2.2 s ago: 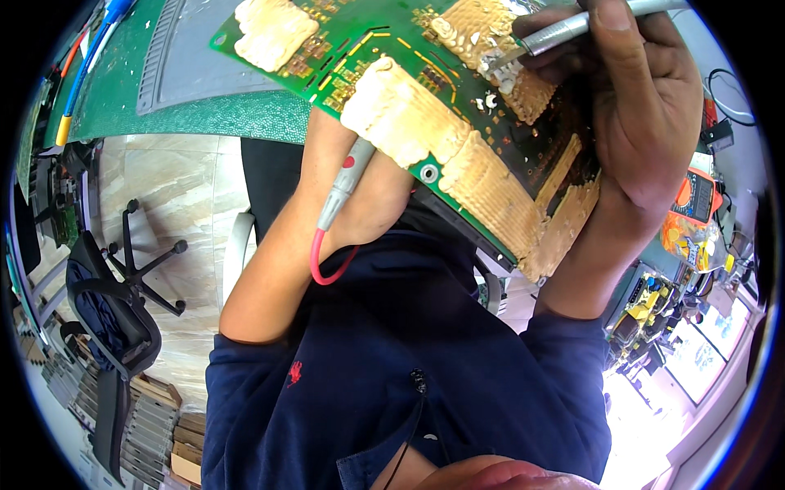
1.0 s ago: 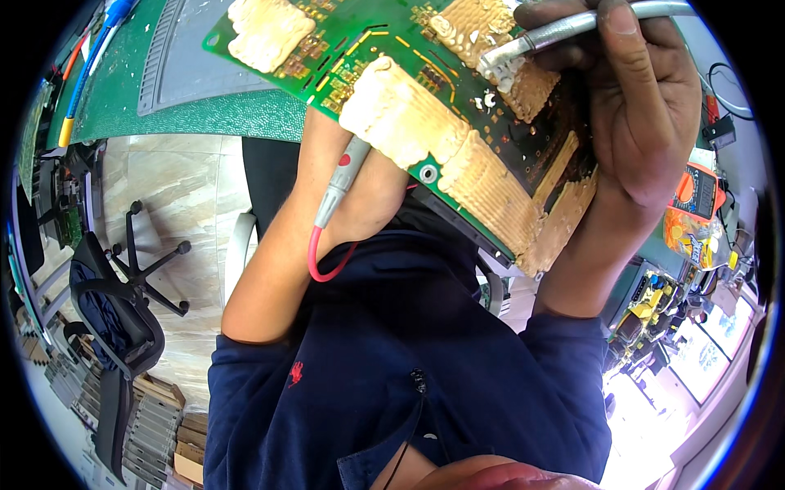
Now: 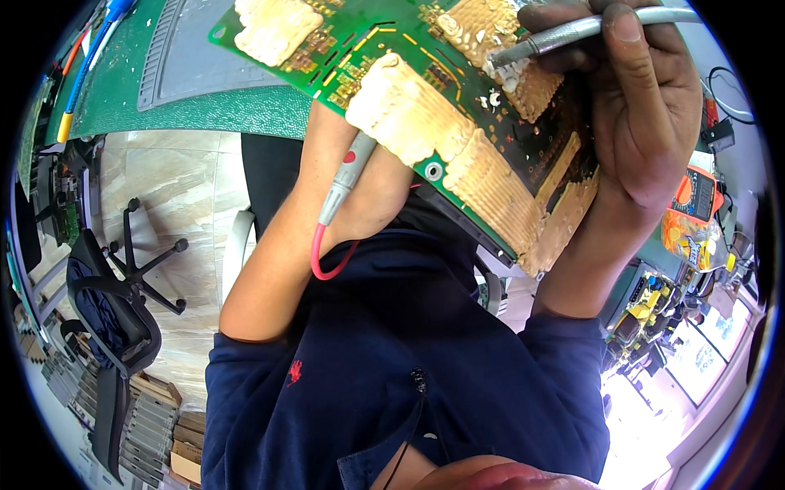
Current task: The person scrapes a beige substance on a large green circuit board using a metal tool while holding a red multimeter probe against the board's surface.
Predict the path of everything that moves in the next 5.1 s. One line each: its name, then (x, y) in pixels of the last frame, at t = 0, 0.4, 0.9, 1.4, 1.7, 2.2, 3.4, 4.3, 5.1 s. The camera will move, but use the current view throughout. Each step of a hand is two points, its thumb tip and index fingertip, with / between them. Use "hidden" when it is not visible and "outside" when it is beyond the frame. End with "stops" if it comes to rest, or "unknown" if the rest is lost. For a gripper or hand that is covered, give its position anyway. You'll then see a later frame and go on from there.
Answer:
large green circuit board: (476, 65) (473, 61) (473, 56) (488, 47) (484, 24) (486, 28) (487, 60) (493, 61) (483, 54)
metal scraping tool: (581, 29) (571, 21) (563, 12) (644, 10) (503, 0) outside (668, 274) (613, 232) (621, 224)
red multimeter probe: (352, 160) (350, 159) (351, 155) (363, 146) (377, 143) (399, 131) (337, 167) (323, 162) (350, 184)
left hand: (413, 115)/(439, 97) (415, 106)/(439, 85) (418, 106)/(438, 78) (414, 104)/(439, 73) (442, 94)/(465, 57) (426, 98)/(462, 77) (412, 111)/(418, 96) (397, 104)/(417, 81) (361, 167)/(447, 98)
right hand: (628, 8)/outside outside outside outside (508, 52)/(515, 41) (494, 54)/(523, 46) (668, 263)/(654, 226) (515, 297)/(602, 185) (506, 248)/(586, 192)

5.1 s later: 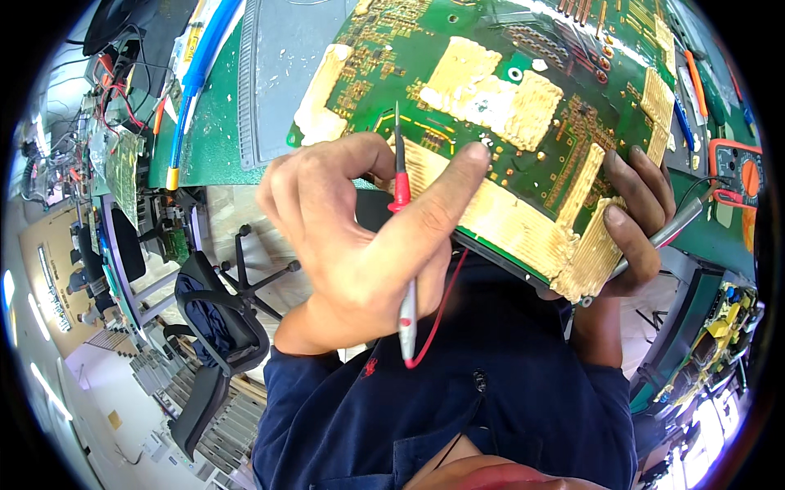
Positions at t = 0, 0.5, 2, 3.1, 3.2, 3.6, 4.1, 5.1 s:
large green circuit board: (503, 98) (504, 95) (508, 101) outside hidden hidden hidden hidden
metal scraping tool: (656, 241) (663, 234) (667, 243) (731, 343) hidden hidden hidden hidden
red multimeter probe: (405, 233) (417, 235) (409, 185) (271, 274) (277, 270) (382, 168) (413, 192) (498, 219)
left hand: (416, 217)/(466, 157) (423, 182)/(490, 135) (468, 158)/(494, 110) (250, 248)/(231, 157) (264, 244)/(240, 150) (399, 123)/(385, 79) (422, 137)/(409, 101) (526, 179)/(531, 124)
right hand: (548, 272)/(618, 213) (567, 233)/(615, 214) (586, 227)/(610, 224) unknown

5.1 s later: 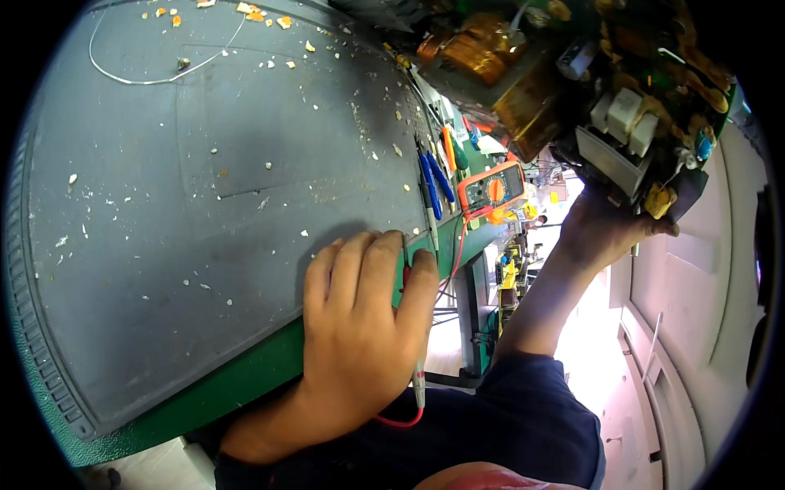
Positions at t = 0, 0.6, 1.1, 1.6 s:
large green circuit board: (589, 86) (431, 161) (545, 86) (562, 76)
metal scraping tool: (637, 247) (572, 239) (596, 257) (604, 259)
red multimeter probe: (416, 337) (364, 376) (478, 277) (506, 286)
left hand: (410, 298)/(414, 257) (398, 300)/(370, 254) (532, 225)/(522, 165) (543, 249)/(545, 157)
right hand: (679, 237)/(661, 161) (542, 311)/(532, 216) (635, 244)/(602, 172) (648, 243)/(617, 157)

